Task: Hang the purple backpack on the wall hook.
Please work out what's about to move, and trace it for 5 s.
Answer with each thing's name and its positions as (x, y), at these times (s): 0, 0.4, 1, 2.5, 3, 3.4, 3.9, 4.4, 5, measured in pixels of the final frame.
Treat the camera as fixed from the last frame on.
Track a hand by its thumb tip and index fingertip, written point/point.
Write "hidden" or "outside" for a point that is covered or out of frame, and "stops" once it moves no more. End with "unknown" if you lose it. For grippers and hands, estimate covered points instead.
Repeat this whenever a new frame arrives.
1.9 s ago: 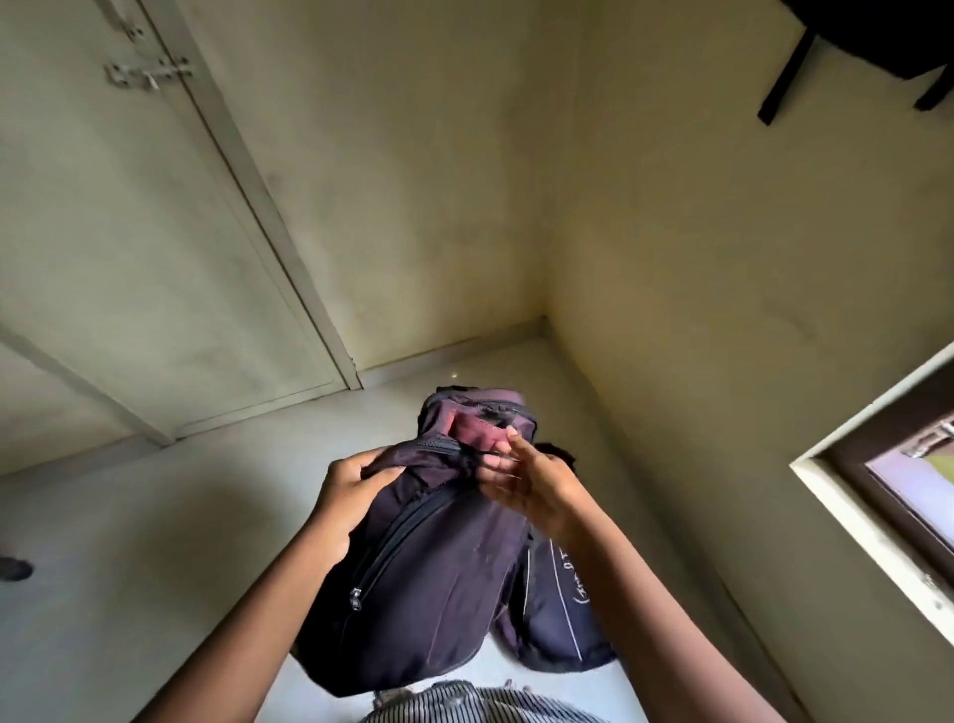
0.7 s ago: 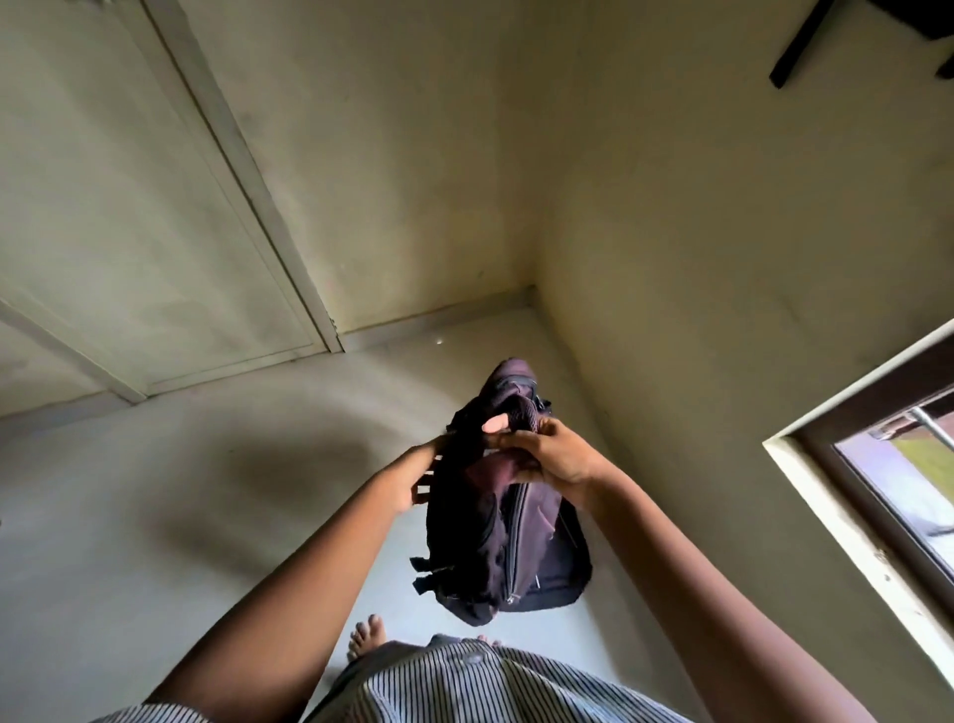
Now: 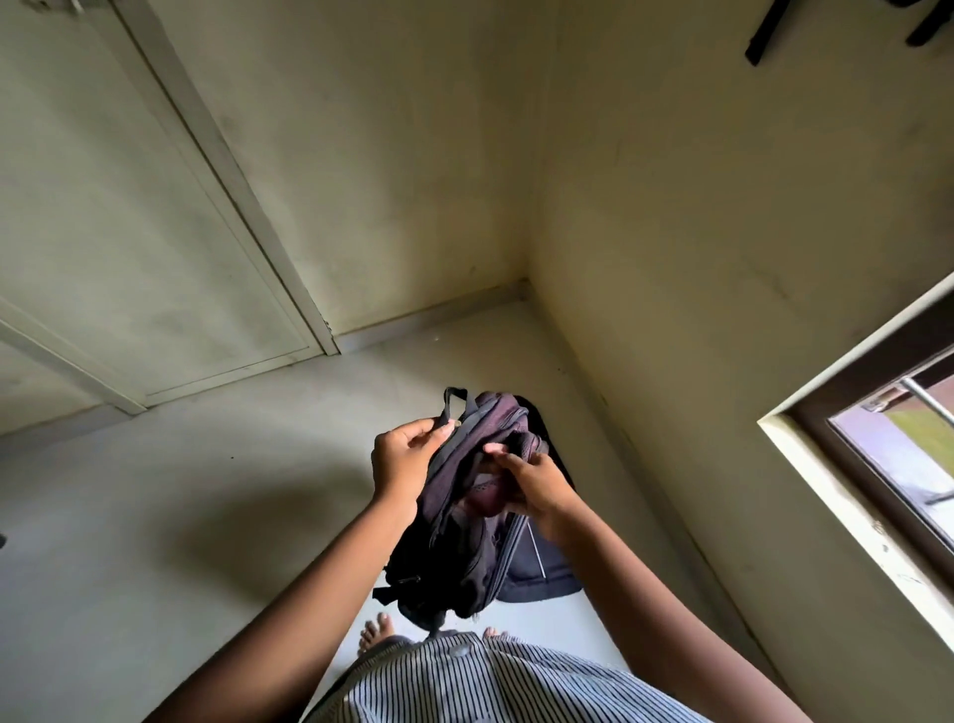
dark purple backpack: (459, 514) (420, 489) (316, 319) outside outside outside outside outside outside
left hand: (452, 426)/(447, 424) (387, 415)/(383, 408) (218, 134)/(221, 113) outside outside outside outside outside outside
right hand: (490, 457)/(484, 459) (444, 431)/(445, 417) (259, 134)/(272, 151) outside outside unknown

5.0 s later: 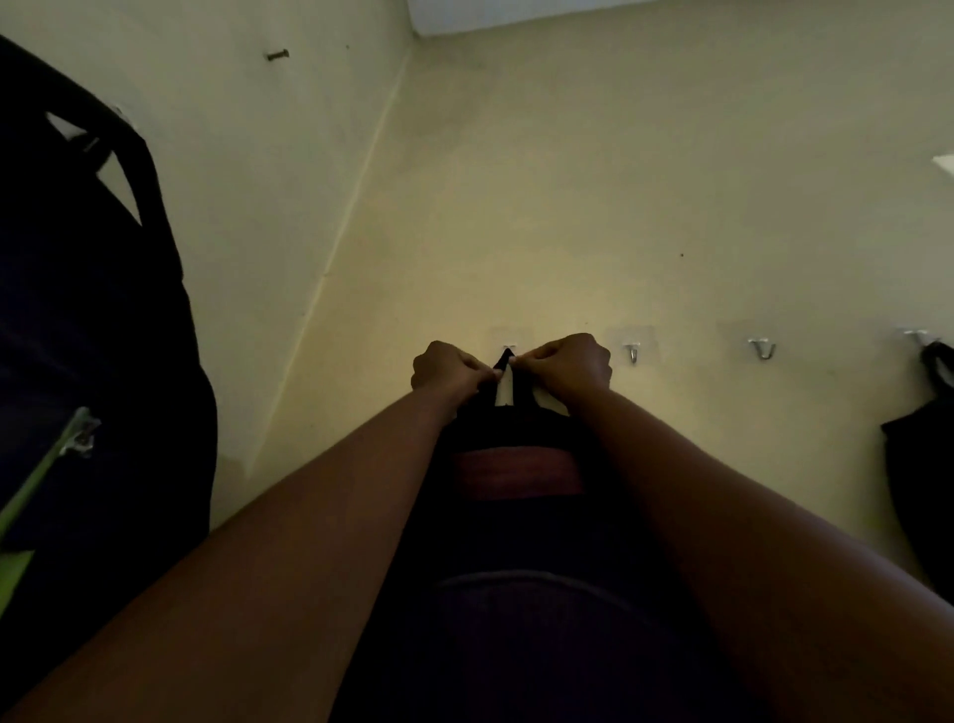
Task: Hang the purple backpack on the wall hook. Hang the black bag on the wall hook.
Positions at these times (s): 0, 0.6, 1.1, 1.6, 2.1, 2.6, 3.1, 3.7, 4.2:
dark purple backpack: (522, 596) (521, 603) outside outside stops
left hand: (504, 374)/(486, 375) (500, 377)/(468, 384) (537, 369)/(525, 384) unknown
right hand: (518, 352)/(527, 358) (520, 372)/(531, 371) (632, 367)/(600, 390) unknown

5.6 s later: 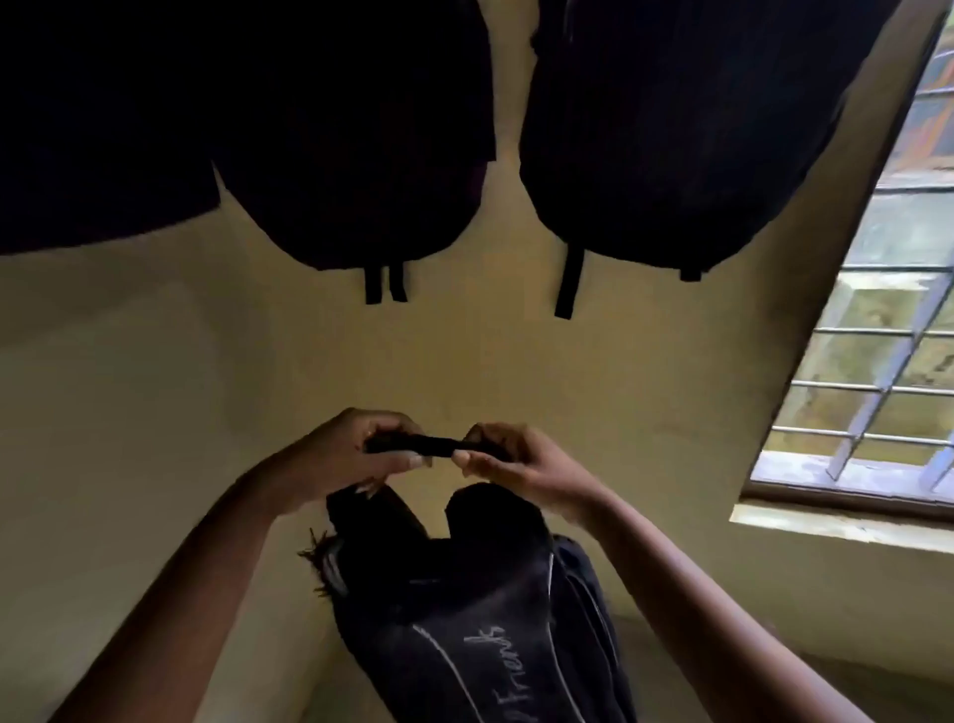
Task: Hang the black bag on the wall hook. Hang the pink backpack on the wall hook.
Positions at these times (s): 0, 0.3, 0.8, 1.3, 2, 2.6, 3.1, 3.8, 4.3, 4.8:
black "Good Friends" bag: (477, 626) (406, 430) (392, 175) outside outside outside outside outside outside hidden
left hand: (424, 461)/(429, 461) (346, 295)/(353, 299) outside outside outside outside outside outside outside unknown
right hand: (452, 458)/(462, 478) (386, 264)/(390, 285) outside outside outside outside outside outside unknown

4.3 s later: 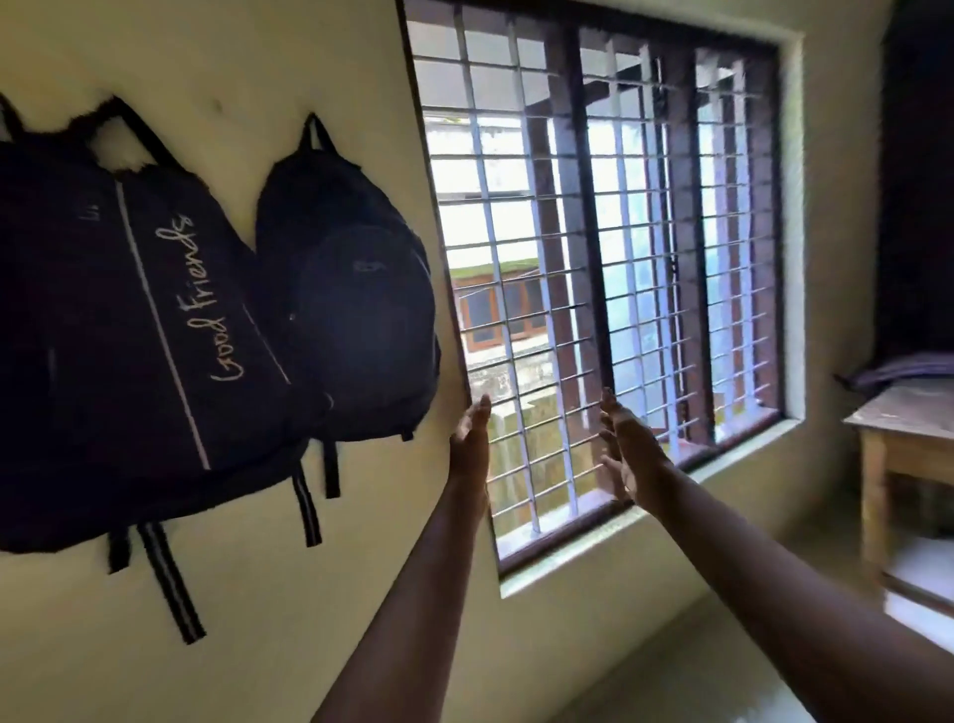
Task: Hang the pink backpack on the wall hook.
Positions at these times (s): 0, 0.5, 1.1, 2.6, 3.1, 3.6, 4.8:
pink Nike backpack: (909, 368) (909, 368) (909, 368) outside (946, 391) outside outside
left hand: (511, 406)/(511, 402) (916, 406)/(899, 406) outside outside unknown
right hand: (627, 394)/(619, 399) outside outside outside outside outside outside

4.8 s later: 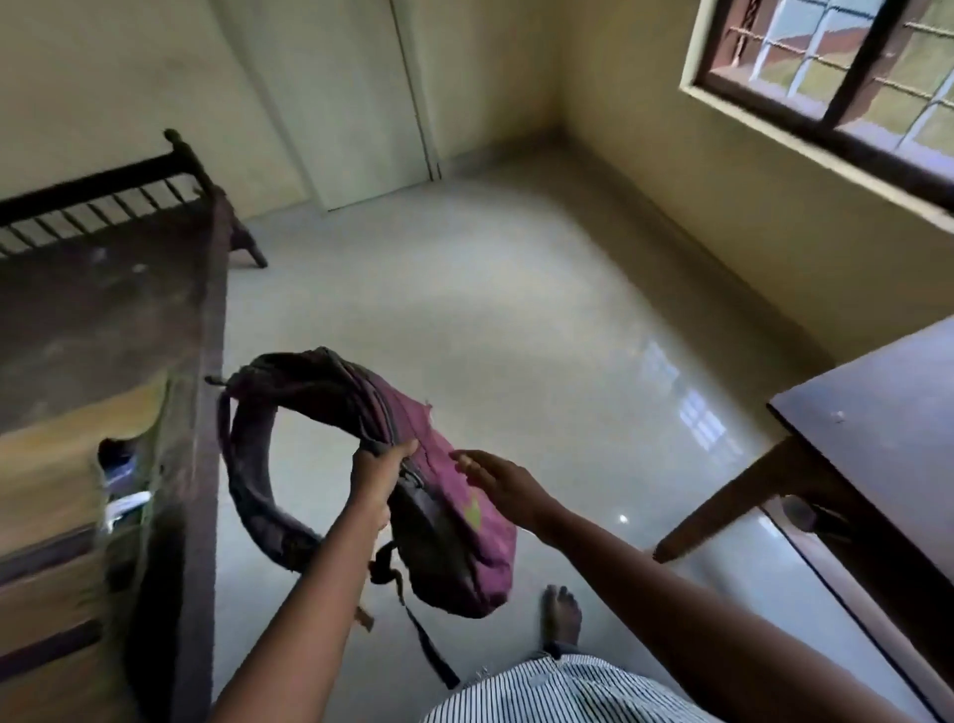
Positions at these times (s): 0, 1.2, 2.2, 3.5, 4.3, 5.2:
pink Nike backpack: (417, 484) (350, 264) (412, 133) (450, 70) (462, 51) (462, 41)
left hand: (413, 445)/(396, 447) (342, 242)/(334, 257) (400, 132)/(397, 138) (445, 58)/(437, 65) (456, 39)/(451, 40) (459, 50)/(449, 57)
right hand: (462, 459)/(448, 457) (341, 289)/(366, 287) (425, 134)/(428, 149) (466, 86)/(474, 81) (482, 53)/(480, 58) (468, 9)/(468, 31)

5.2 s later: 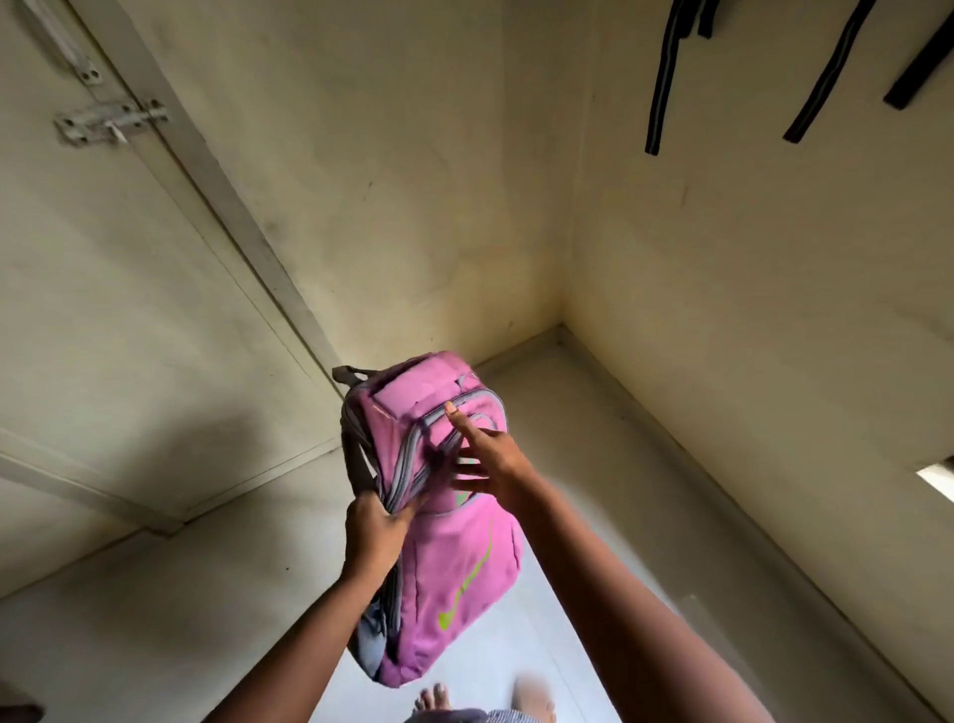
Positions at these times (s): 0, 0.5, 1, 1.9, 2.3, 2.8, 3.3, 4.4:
pink Nike backpack: (435, 507) (426, 518) (443, 473) (439, 328) (522, 220) (563, 55) outside outside
left hand: (423, 497)/(397, 502) (399, 444)/(424, 451) (401, 424)/(384, 404) (418, 261)/(399, 264) (510, 165)/(505, 152) outside outside unknown
right hand: (443, 411)/(445, 434) (446, 448)/(469, 446) (468, 429)/(463, 434) (463, 278)/(470, 279) (524, 152)/(531, 154) outside outside unknown

